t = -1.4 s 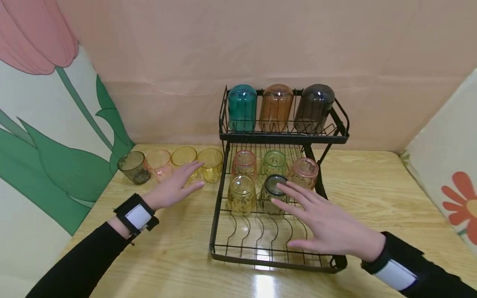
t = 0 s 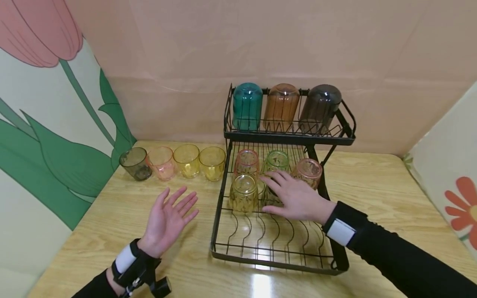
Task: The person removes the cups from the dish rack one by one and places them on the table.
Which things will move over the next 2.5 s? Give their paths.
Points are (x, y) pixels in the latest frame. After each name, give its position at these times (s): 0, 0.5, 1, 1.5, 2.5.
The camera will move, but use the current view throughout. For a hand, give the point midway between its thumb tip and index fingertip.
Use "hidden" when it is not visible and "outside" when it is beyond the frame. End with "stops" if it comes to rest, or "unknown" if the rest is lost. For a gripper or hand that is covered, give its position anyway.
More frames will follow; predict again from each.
smoky gray glass cup: (274, 199) (274, 199) (275, 194) (274, 191) (238, 201)
left hand: (190, 188) (189, 187) (184, 185) (178, 181) (247, 175)
right hand: (273, 193) (277, 193) (279, 186) (275, 185) (239, 192)

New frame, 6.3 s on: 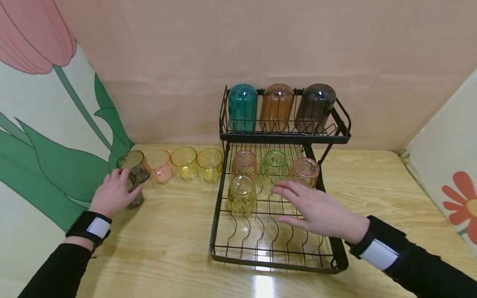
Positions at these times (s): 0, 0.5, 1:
left hand: (148, 179) (157, 179) (191, 194)
right hand: (286, 204) (269, 195) (245, 182)

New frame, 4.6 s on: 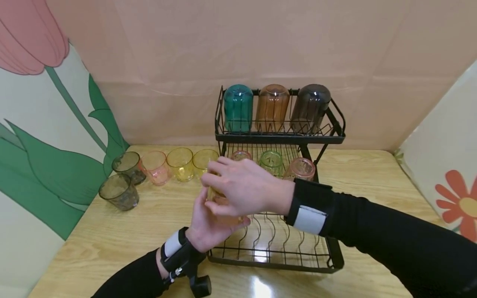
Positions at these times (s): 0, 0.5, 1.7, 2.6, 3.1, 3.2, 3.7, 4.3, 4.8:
yellow glass cup: (220, 201) (213, 196) (163, 198) (153, 192) stops
left hand: (235, 181) (224, 176) (176, 178) (178, 182) (177, 187) (177, 187) (180, 185) (202, 185) (210, 185)
right hand: (221, 197) (219, 183) (272, 205) (275, 206) (280, 211) (282, 211) (287, 212) (291, 194) (297, 162)

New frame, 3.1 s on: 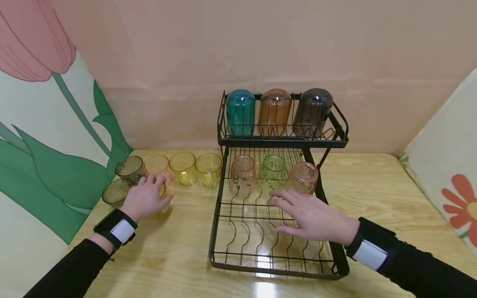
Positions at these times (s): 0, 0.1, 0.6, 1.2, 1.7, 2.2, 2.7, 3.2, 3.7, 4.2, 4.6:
pink glass cup: (301, 179) (301, 179) (301, 179) (301, 179) (301, 179) (301, 179) (296, 183) (298, 179) (300, 174) (296, 182) (270, 185)
left hand: (179, 191) (180, 191) (183, 189) (204, 189) (213, 189) (205, 190) (204, 190) (204, 189) (202, 188) (200, 185) (201, 179)
right hand: (283, 215) (285, 215) (290, 217) (293, 198) (300, 166) (295, 167) (300, 172) (305, 167) (303, 158) (300, 166) (283, 176)

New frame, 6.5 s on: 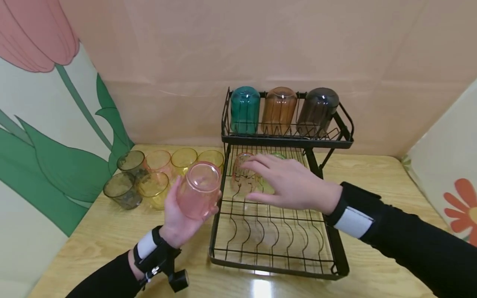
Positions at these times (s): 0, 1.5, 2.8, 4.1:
pink glass cup: (199, 190) (185, 190) stops
left hand: (206, 172) (214, 182) (215, 184) (212, 198)
right hand: (255, 182) (298, 205) (296, 209) (275, 167)

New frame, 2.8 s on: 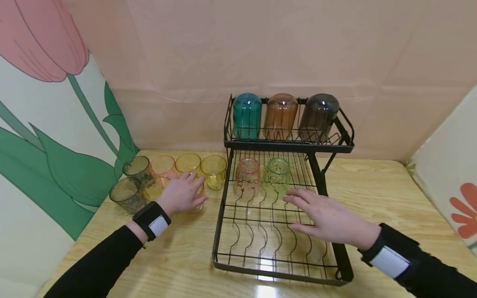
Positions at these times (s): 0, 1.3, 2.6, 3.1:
left hand: (218, 188) (215, 202) (211, 213) (211, 215)
right hand: (298, 213) (277, 171) (276, 170) (275, 164)

